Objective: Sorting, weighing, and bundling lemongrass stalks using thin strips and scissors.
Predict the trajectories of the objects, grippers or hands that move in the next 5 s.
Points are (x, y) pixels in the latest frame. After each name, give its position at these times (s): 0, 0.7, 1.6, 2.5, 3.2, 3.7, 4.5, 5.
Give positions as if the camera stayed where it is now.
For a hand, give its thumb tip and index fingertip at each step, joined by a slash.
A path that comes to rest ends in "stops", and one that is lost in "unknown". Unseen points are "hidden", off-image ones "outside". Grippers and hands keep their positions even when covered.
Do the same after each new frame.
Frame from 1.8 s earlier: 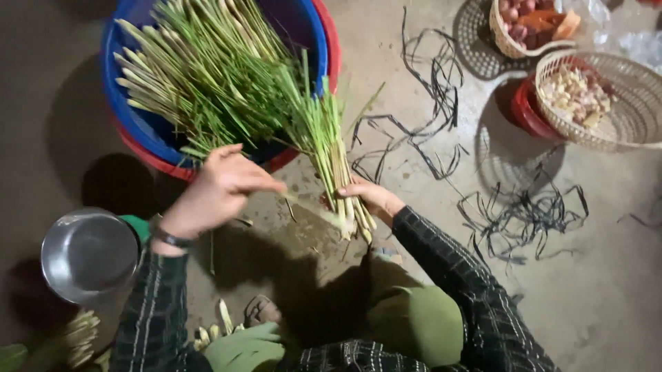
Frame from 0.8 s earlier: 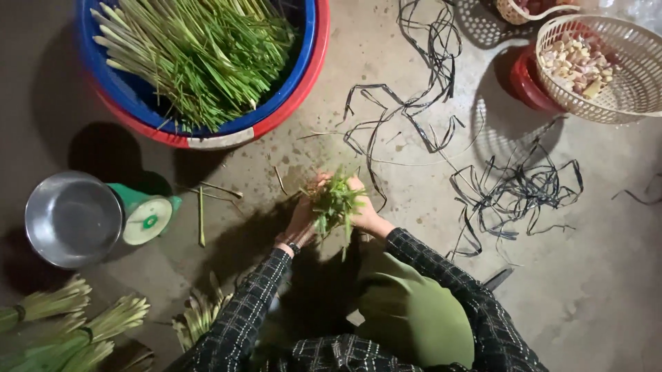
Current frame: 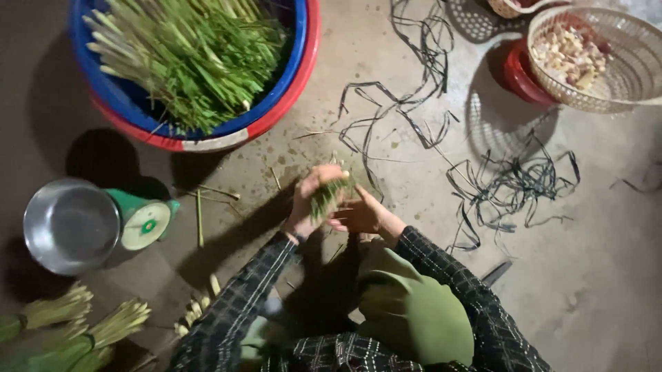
lemongrass bunch: (329, 194) (336, 175) (319, 167) (96, 245) (89, 259) stops
lemongrass bunch: hidden hidden hidden hidden hidden (173, 93) (161, 89) (150, 84)
left hand: (347, 188)/(344, 188) (301, 170)/(308, 153) (337, 169)/(287, 109) (116, 247)/(88, 249) (153, 77)/(149, 98) (171, 67)/(144, 82) (156, 55)/(111, 61) (126, 53)/(104, 61)
right hand: (370, 182)/(354, 192) (318, 158)/(328, 138) (311, 137)/(317, 128) (273, 182)/(270, 165) (204, 148)/(200, 136) (211, 152)/(202, 142) (213, 153)/(208, 145) (167, 56)/(158, 45)

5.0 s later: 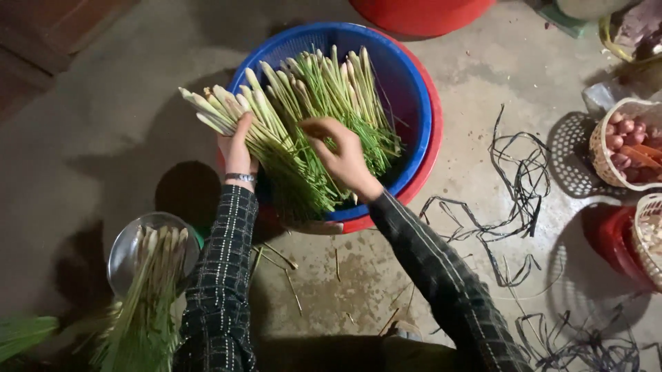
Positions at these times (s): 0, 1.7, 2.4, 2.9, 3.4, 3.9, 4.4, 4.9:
lemongrass bunch: (261, 139) (385, 285) (400, 318) (407, 311) (372, 329) (391, 314) (408, 302) (425, 273)
left hand: (254, 112)/(227, 110) (349, 279)/(362, 257) (387, 310)/(399, 300) (381, 294)/(396, 288) (383, 314)/(394, 296) (410, 322)/(376, 290) (427, 302)/(431, 286) (417, 325)/(401, 285)
right hand: (304, 138)/(299, 126) (389, 302)/(388, 269) (380, 315)/(390, 280) (393, 311)/(398, 288) (363, 347)/(350, 337) (390, 287)/(392, 259) (411, 263)/(411, 253) (438, 261)/(437, 237)

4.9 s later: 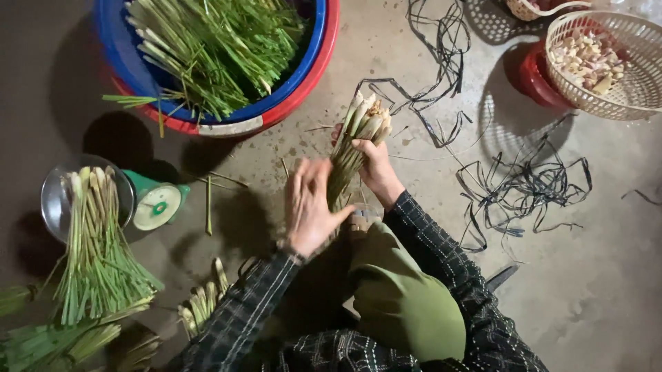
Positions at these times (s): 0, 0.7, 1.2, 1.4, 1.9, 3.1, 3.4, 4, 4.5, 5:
lemongrass bunch: (346, 160) (334, 173) (322, 189) (317, 193) (321, 182) (117, 209) (117, 212) (113, 215) hidden hidden
long lemongrass stalks: hidden hidden (298, 189) (297, 192) (249, 195) (240, 223) stops
small handful of lemongrass stalks: hidden hidden hidden hidden hidden hidden hidden hidden (76, 215) (71, 261)
left hand: (351, 209)/(329, 177) (330, 211)/(313, 177) (310, 180)/(299, 184) (310, 189)/(301, 197) (269, 183)/(252, 170) (138, 212)/(103, 220) (114, 219)/(108, 218) (127, 214)/(105, 210) (88, 225)/(67, 225) (86, 236)/(61, 234)
right hand: (353, 144)/(353, 125) (336, 147)/(337, 129) (316, 163)/(321, 150) (304, 171)/(309, 156) (309, 161)/(317, 149) (303, 173)/(294, 165) (304, 174)/(295, 166) (309, 175)/(298, 168) (308, 176)/(297, 169) (227, 175)/(216, 160)

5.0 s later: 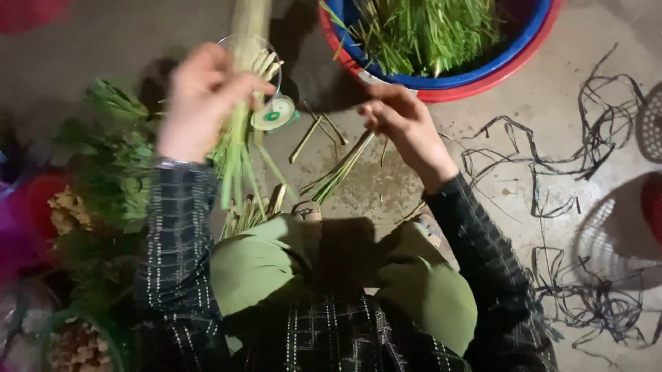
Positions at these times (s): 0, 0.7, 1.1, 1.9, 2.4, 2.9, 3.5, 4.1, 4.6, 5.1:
lemongrass bunch: (243, 114) (243, 114) (243, 114) (243, 114) (243, 114) (227, 90) (233, 90) (369, 159) (382, 172) (449, 180)
small handful of lemongrass stalks: (243, 93) (349, 128) (362, 150) (360, 161) stops
left hand: (251, 84)/(237, 69) (356, 128)/(344, 127) (321, 92)/(324, 105) (277, 102)/(270, 68) (215, 87)/(180, 63) (243, 116)/(214, 110) (262, 152)/(235, 119) (353, 177)/(333, 136) (367, 175)/(348, 154) (367, 239)/(385, 197)
right hand: (378, 108)/(373, 91) (364, 99)/(366, 93) (377, 111)/(377, 109) (381, 157)/(393, 145) (343, 131)/(346, 122) (252, 83)/(262, 111) (241, 105)/(254, 113) (358, 135)/(337, 133) (389, 158)/(360, 150) (401, 179)/(404, 175)

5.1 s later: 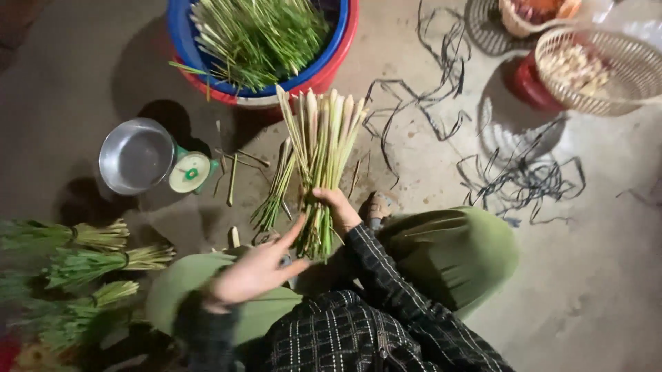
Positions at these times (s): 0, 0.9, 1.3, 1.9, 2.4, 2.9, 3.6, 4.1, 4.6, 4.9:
lemongrass bunch: (323, 170) (317, 209) (323, 209) (314, 220) (302, 231) (280, 248) (277, 244) (314, 208) (317, 207) (322, 216)
single lemongrass stalk: (294, 139) (268, 170) (153, 137) hidden hidden hidden hidden hidden hidden hidden
left hand: (302, 253)/(299, 212) (272, 183)/(267, 165) (177, 147)/(170, 135) (276, 186)/(283, 161) (284, 204)/(273, 185) (299, 222)/(293, 197) (300, 220)/(274, 187) (331, 259)/(277, 213) (321, 261)/(288, 216) (326, 262)/(296, 218)
right hand: (311, 192)/(315, 187) (308, 232)/(315, 219) (313, 232)/(316, 216) (307, 242)/(305, 220) (297, 256)/(298, 236) (288, 277)/(292, 265) (286, 258)/(284, 217) (298, 215)/(307, 204) (317, 194)/(323, 171) (318, 200)/(315, 187)

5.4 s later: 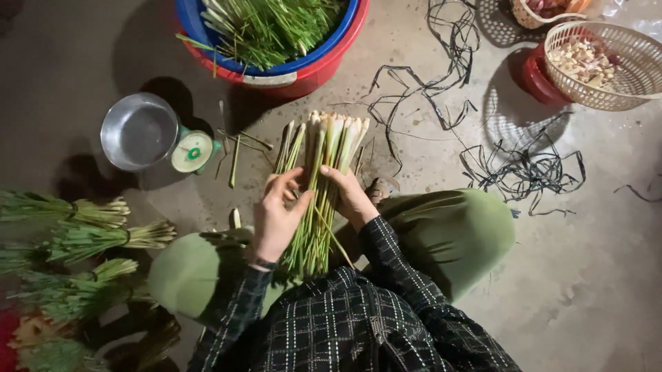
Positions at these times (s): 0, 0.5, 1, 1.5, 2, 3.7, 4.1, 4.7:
lemongrass bunch: (321, 191) (323, 192) (324, 194) (316, 199) (358, 128) (451, 172) (445, 95) (346, 110)
left hand: (313, 192)/(302, 172) (309, 177)/(308, 167) (220, 60)/(223, 44) (352, 111)/(351, 121) (357, 156)/(308, 82) (430, 111)/(427, 104) (419, 107)/(405, 109) (312, 54)/(315, 47)
right hand: (318, 167)/(322, 158) (309, 178)/(316, 164) (321, 179)/(312, 169) (308, 210)/(300, 181) (353, 114)/(352, 98) (435, 212)/(443, 185) (413, 154)/(431, 109) (344, 176)/(353, 110)

